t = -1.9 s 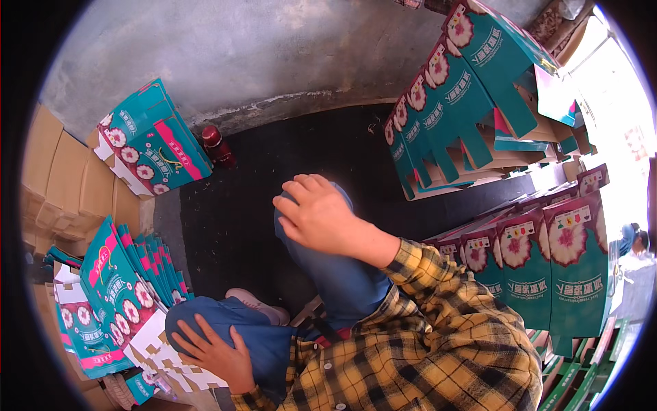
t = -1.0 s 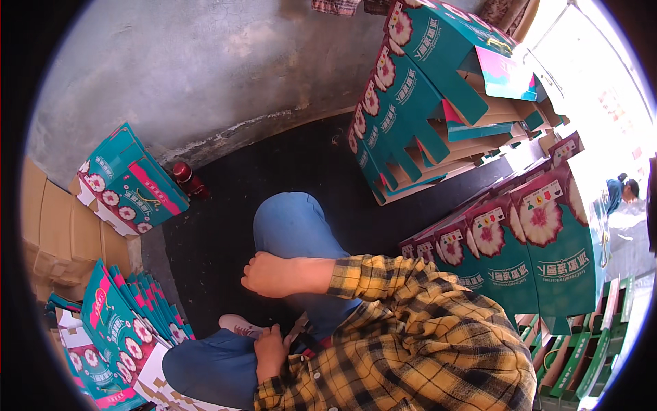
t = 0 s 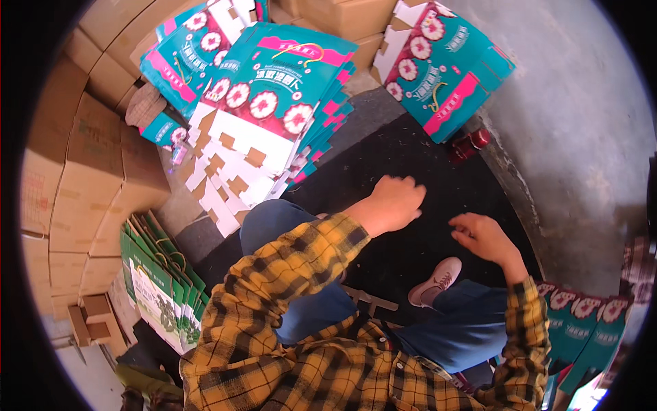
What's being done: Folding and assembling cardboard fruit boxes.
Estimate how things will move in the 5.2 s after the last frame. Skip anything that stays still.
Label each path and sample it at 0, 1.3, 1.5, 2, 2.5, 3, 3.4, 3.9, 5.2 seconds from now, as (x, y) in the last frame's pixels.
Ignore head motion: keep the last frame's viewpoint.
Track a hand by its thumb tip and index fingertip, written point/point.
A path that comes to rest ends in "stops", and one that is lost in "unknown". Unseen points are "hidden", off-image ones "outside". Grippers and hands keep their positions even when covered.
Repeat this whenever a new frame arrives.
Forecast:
teal and pink cardboard fruit box: (265, 101) (267, 95) (260, 92) (359, 93) (473, 190) (454, 233) (454, 235) (487, 248) (483, 248)
left hand: (409, 216)/(410, 197) (433, 162)/(428, 150) (420, 154)/(416, 145) (285, 134)/(288, 107) (409, 235)/(437, 215) (436, 229)/(438, 214) (432, 232)/(436, 209) (424, 281)/(452, 258) (460, 300)/(476, 277)
right hand: (457, 234)/(455, 222) (295, 122)/(301, 128) (295, 110)/(295, 118) (476, 84)/(468, 87) (565, 148)/(553, 147) (502, 199)/(479, 185) (478, 216)/(473, 194) (519, 199)/(522, 189) (505, 201)/(507, 196)

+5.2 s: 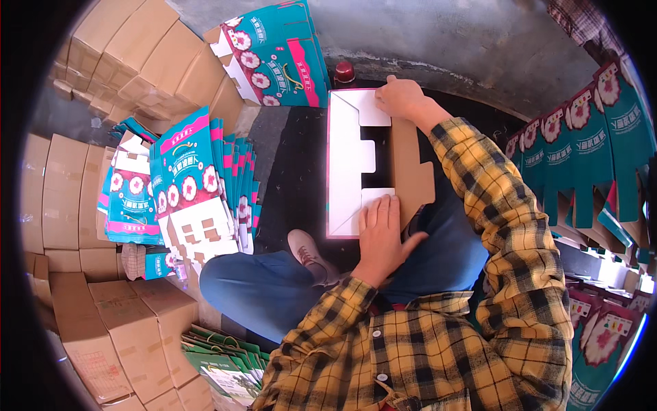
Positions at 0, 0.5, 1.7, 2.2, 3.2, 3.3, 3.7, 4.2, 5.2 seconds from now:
teal and pink cardboard fruit box: (372, 164) (318, 174) (309, 182) (335, 200) (335, 180) (344, 179) (336, 179) (340, 174) (345, 177)
left hand: (402, 223)/(391, 193) (289, 217)/(281, 211) (249, 211)/(239, 204) (276, 207)/(292, 202) (267, 210)/(276, 203) (283, 208)/(283, 205) (287, 200)/(291, 202) (301, 209)/(293, 203) (314, 214)/(292, 195)
right hand: (378, 103)/(382, 96) (361, 123)/(375, 128) (345, 115)/(353, 111) (383, 112)/(384, 133) (374, 124)/(369, 127) (375, 122)/(377, 129) (383, 149)/(384, 142) (357, 101)/(378, 110) (380, 126)/(394, 107)

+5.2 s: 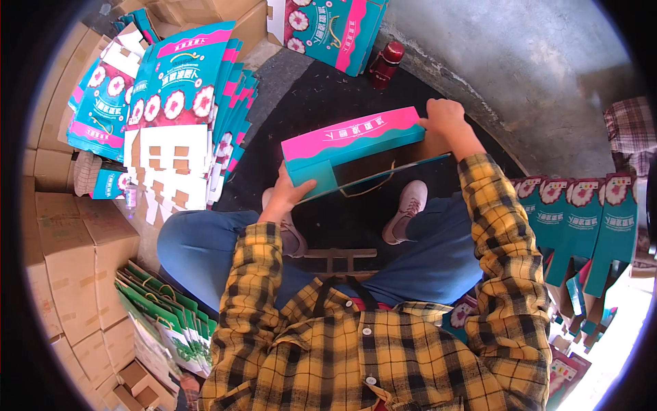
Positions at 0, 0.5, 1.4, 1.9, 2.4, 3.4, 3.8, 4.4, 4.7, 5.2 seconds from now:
teal and pink cardboard fruit box: (361, 154) (344, 159) (401, 142) (475, 149) (479, 185) (477, 192) (486, 202) (496, 198) (495, 201) (510, 192)
left hand: (314, 179)/(294, 150) (315, 172)/(299, 148) (332, 167)/(324, 166) (380, 173)/(371, 150) (431, 199)/(428, 177) (447, 196)/(444, 170) (457, 205)/(457, 188) (452, 173)/(447, 163) (443, 155)/(444, 140) (359, 199)/(365, 175)
right hand: (417, 121)/(436, 110) (406, 162)/(409, 145) (421, 142)/(437, 134) (488, 182)/(506, 170) (477, 243)/(487, 237) (510, 228)/(503, 233) (516, 228)/(515, 235) (487, 212)/(500, 213) (492, 219)/(504, 220) (474, 128)/(476, 120)

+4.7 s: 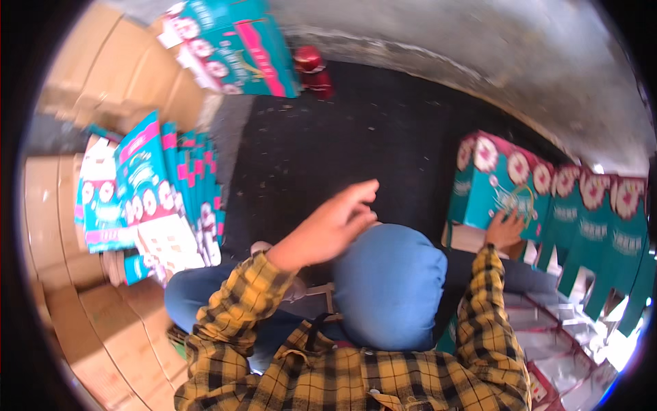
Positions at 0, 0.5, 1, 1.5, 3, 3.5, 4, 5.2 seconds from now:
teal and pink cardboard fruit box: (231, 49) (231, 49) (231, 49) (224, 42) (224, 190) (220, 169) (265, 192) (305, 179)
left hand: (367, 216)/(372, 183) (287, 293)/(287, 264) (268, 280)/(260, 249) (259, 277)/(253, 247) (128, 250)/(140, 234) (130, 222)/(145, 204) (184, 295)/(150, 237) (258, 312)/(243, 277)
right hand: (504, 207)/(519, 204) (434, 120)/(433, 106) outside (217, 9)/(233, 8) (187, 177)/(184, 139) (168, 259)/(172, 215) (194, 199)/(203, 189) (263, 121)/(277, 107)

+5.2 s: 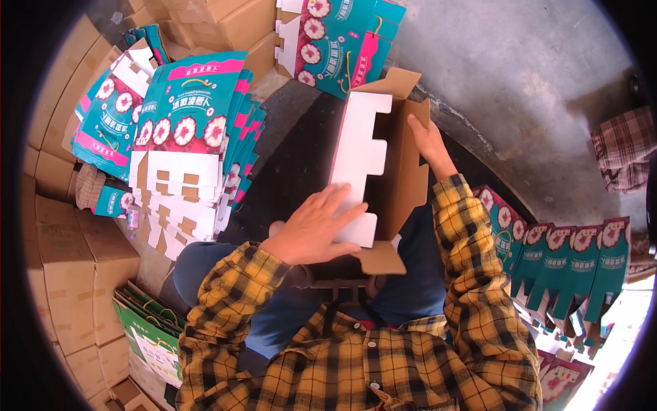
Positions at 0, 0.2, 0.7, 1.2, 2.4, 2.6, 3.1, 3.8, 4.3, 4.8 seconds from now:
teal and pink cardboard fruit box: (378, 170) (386, 170) (384, 167) (379, 169) (348, 187) (349, 193) (357, 211) (366, 197) (379, 208) (373, 198)
left hand: (354, 242)/(361, 201) (368, 256)/(367, 212) (371, 228)/(365, 209) (388, 234)/(383, 211) (344, 234)/(329, 211) (339, 232)/(320, 208) (277, 210)/(291, 206) (273, 211)/(281, 198) (312, 207)/(306, 196) (336, 211)/(314, 203)
right hand: (410, 110)/(408, 108) (417, 117)/(412, 117) (414, 116)/(407, 119) (419, 130)/(416, 123) (382, 212)/(376, 182) (386, 201)/(385, 175) (414, 155)/(402, 164) (450, 154)/(433, 148) (427, 172)/(430, 168) (427, 139)/(420, 154)

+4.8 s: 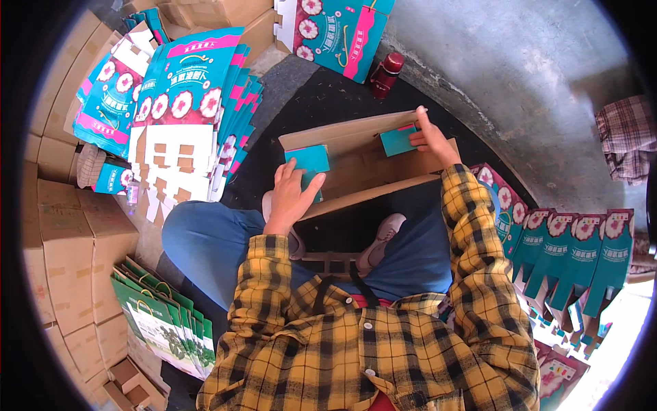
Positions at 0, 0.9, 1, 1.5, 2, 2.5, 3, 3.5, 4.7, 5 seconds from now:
teal and pink cardboard fruit box: (361, 164) (350, 167) (348, 168) (348, 167) (344, 167) (355, 169) (459, 133) (503, 204) (516, 223) (521, 216)
left hand: (322, 175)/(302, 169) (282, 170)/(288, 166) (293, 171)/(292, 162) (314, 189)/(296, 161) (307, 183)/(296, 162) (305, 173)/(298, 174) (392, 157)/(383, 137) (464, 220)/(467, 199) (282, 192)/(284, 160) (282, 190)/(278, 169)
right hand: (419, 106)/(414, 124) (401, 148)/(404, 118) (402, 149)/(404, 118) (426, 120)/(443, 126) (413, 173)/(412, 154) (407, 156)/(414, 155) (517, 154)/(527, 135) (519, 271)/(528, 264) (485, 195)/(506, 186) (481, 176)/(479, 168)

